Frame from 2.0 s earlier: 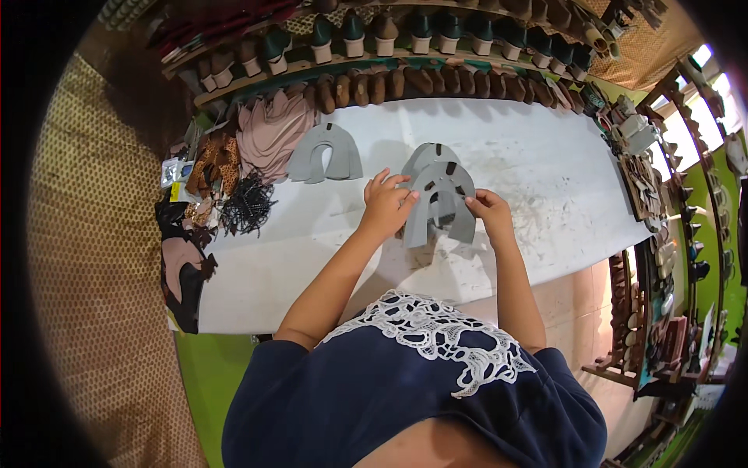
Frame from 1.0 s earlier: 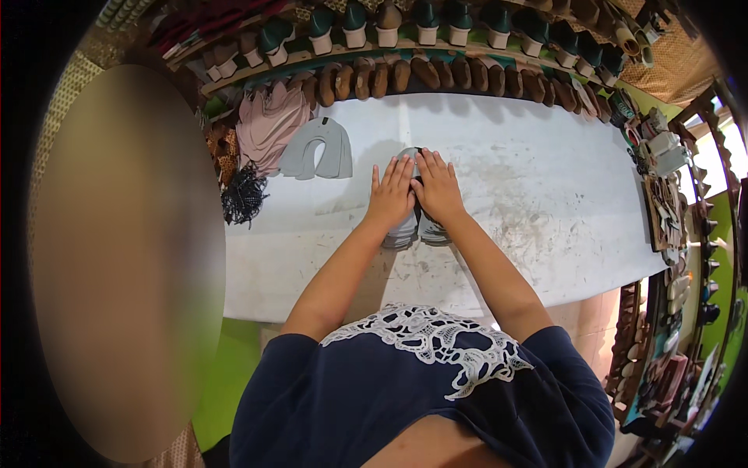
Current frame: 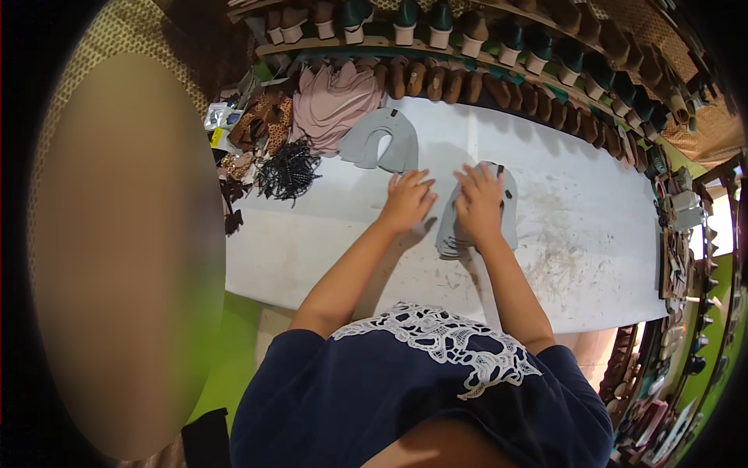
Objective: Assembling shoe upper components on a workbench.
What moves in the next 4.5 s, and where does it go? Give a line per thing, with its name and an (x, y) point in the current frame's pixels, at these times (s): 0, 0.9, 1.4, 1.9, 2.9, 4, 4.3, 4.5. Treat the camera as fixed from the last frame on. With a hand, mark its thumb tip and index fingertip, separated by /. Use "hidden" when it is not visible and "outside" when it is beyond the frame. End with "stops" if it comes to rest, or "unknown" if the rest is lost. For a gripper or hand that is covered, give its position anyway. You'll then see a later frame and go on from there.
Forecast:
grey U-shaped shoe upper: (387, 124) (389, 125) (370, 126) (323, 208) (329, 208) stops
left hand: (432, 199)/(431, 182) (350, 153)/(350, 152) (335, 168)/(334, 165) (318, 258)/(318, 243) (323, 269)/(314, 244) (244, 225)/(241, 224) (241, 224)/(240, 223) (245, 229)/(244, 226)
right hand: (464, 195)/(461, 169) (405, 172)/(406, 167) (393, 174)/(396, 172) (358, 255)/(362, 243) (357, 264)/(364, 244) (265, 231)/(265, 226) (260, 226)/(263, 220) (246, 222)/(253, 220)

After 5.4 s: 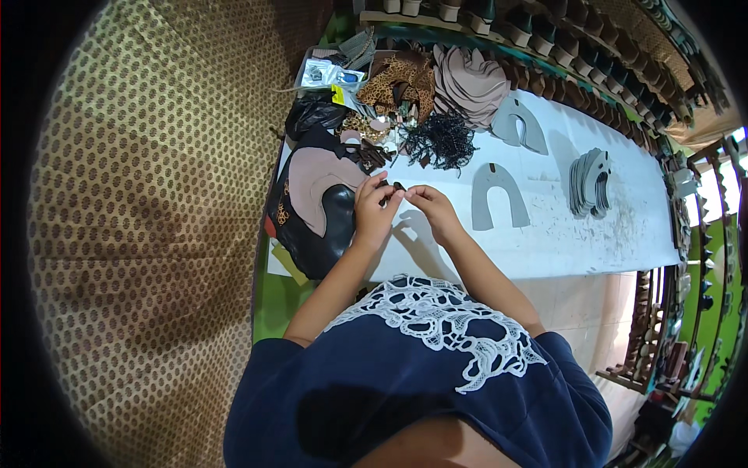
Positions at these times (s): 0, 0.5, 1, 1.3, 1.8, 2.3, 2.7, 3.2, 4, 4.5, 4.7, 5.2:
small dark brown strip tab: (400, 188) (404, 191) (432, 210) (449, 216) (472, 208) (492, 209) (500, 209) (499, 193) (497, 187) (497, 185) (496, 186) (500, 190)
left hand: (399, 194)/(394, 191) (405, 198)/(401, 196) (432, 210)/(428, 209) (447, 213)/(444, 216) (464, 199)/(468, 207) (490, 207)/(486, 207) (494, 214)/(490, 214) (494, 211)/(489, 207) (477, 194)/(467, 172) (482, 186)/(474, 181) (483, 185)/(476, 182) (494, 196)/(489, 189)
right hand: (407, 195)/(405, 195) (408, 204)/(409, 206) (428, 217)/(427, 218) (443, 223)/(444, 221) (472, 217)/(472, 218) (495, 213)/(494, 213) (508, 208)/(503, 209) (501, 193)/(501, 194) (503, 188)/(502, 186) (504, 196)/(498, 190) (503, 196)/(498, 187) (504, 200)/(500, 195)

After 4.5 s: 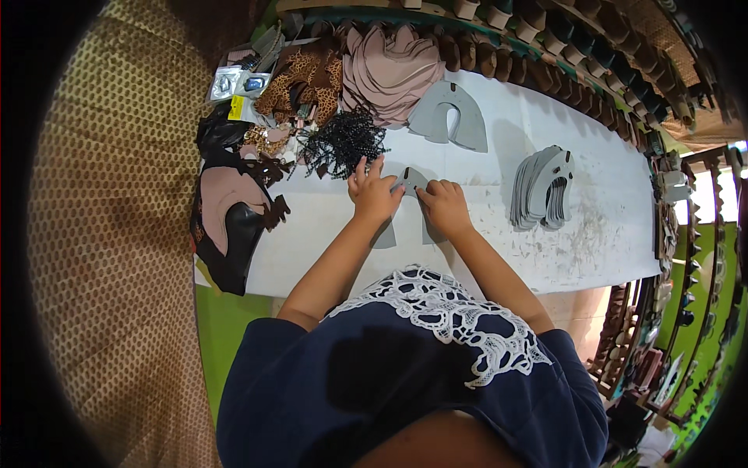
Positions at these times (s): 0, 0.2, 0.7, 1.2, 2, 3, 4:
grey U-shaped shoe upper: (410, 184) (412, 183) (422, 190) (426, 193) (419, 186) (409, 183) (404, 184)
small dark brown strip tab: (417, 188) (417, 190) (425, 193) (428, 204) (422, 192) hidden (419, 190)
left hand: (400, 189)/(393, 184) (402, 188)/(396, 184) (415, 200)/(412, 191) (418, 202)/(412, 191) (404, 185)/(400, 184) (408, 183)/(393, 179) (402, 214)/(392, 182)

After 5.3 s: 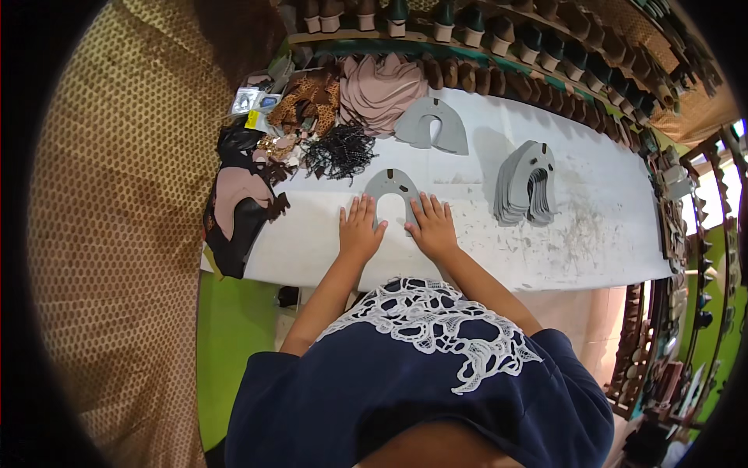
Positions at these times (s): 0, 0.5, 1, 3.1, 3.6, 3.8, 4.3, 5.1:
small dark brown strip tab: hidden hidden hidden (337, 210) (371, 211) (376, 213) (384, 210) (380, 195)
left hand: (384, 224)/(370, 199) (382, 223)/(368, 198) (377, 234)/(364, 209) (337, 215)/(340, 214) (367, 214)/(370, 212) (372, 215)/(374, 214) (383, 212)/(380, 210) (377, 199)/(374, 196)
right hand: (408, 224)/(415, 199) (406, 228)/(414, 202) (414, 228)/(422, 205) (339, 223)/(342, 219) (370, 223)/(373, 219) (375, 224)/(377, 219) (386, 209)/(386, 206) (410, 198)/(409, 187)

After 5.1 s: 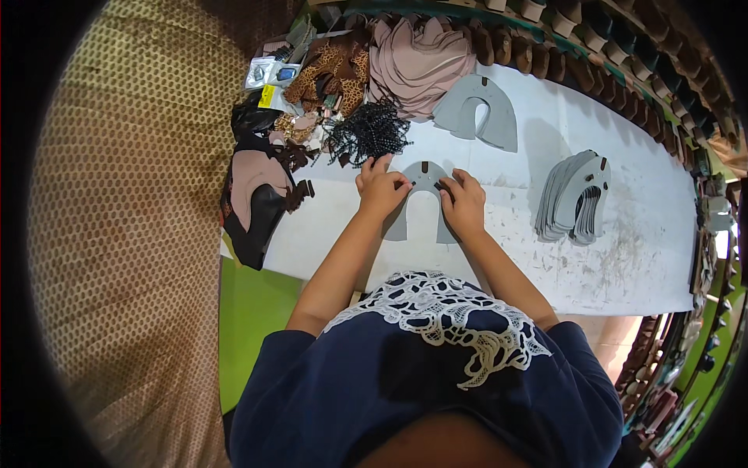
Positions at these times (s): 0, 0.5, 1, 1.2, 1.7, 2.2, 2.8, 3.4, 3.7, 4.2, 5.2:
grey U-shaped shoe upper: (423, 180) (423, 180) (417, 178) (415, 180) (409, 195) (413, 195) (412, 182) (416, 181) (421, 180) stops
left hand: (408, 188)/(405, 184) (409, 192)/(410, 186) (413, 197)/(413, 186) (415, 197)/(414, 185) (398, 199)/(407, 181) stops
right hand: (445, 193)/(445, 180) (438, 180)/(445, 168) (419, 174)/(428, 169) (421, 174)/(426, 174) (412, 192)/(421, 191) (418, 183)/(420, 181) (419, 179)/(420, 175) (427, 173)/(428, 171) (422, 157)/(434, 165) (416, 178)/(437, 179) (431, 170)/(438, 162)

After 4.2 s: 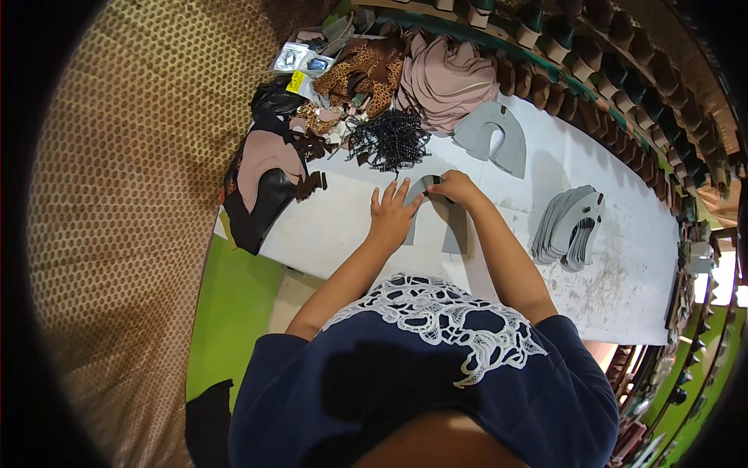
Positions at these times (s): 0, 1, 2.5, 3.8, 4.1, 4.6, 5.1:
grey U-shaped shoe upper: (432, 191) (432, 190) (436, 190) (443, 203) (505, 241) (579, 205) (564, 194)
left hand: (409, 211)/(422, 195) (407, 210)/(416, 192) (414, 204)/(426, 187) (416, 206)/(411, 203) (485, 236)/(475, 232) (568, 211)/(558, 208) (566, 214)/(583, 193)
right hand: (425, 189)/(443, 193) (440, 183)/(448, 177) (443, 210)/(446, 194) (470, 211)/(472, 208) (535, 254)/(537, 251) (599, 227)/(597, 226) (580, 211)/(592, 195)

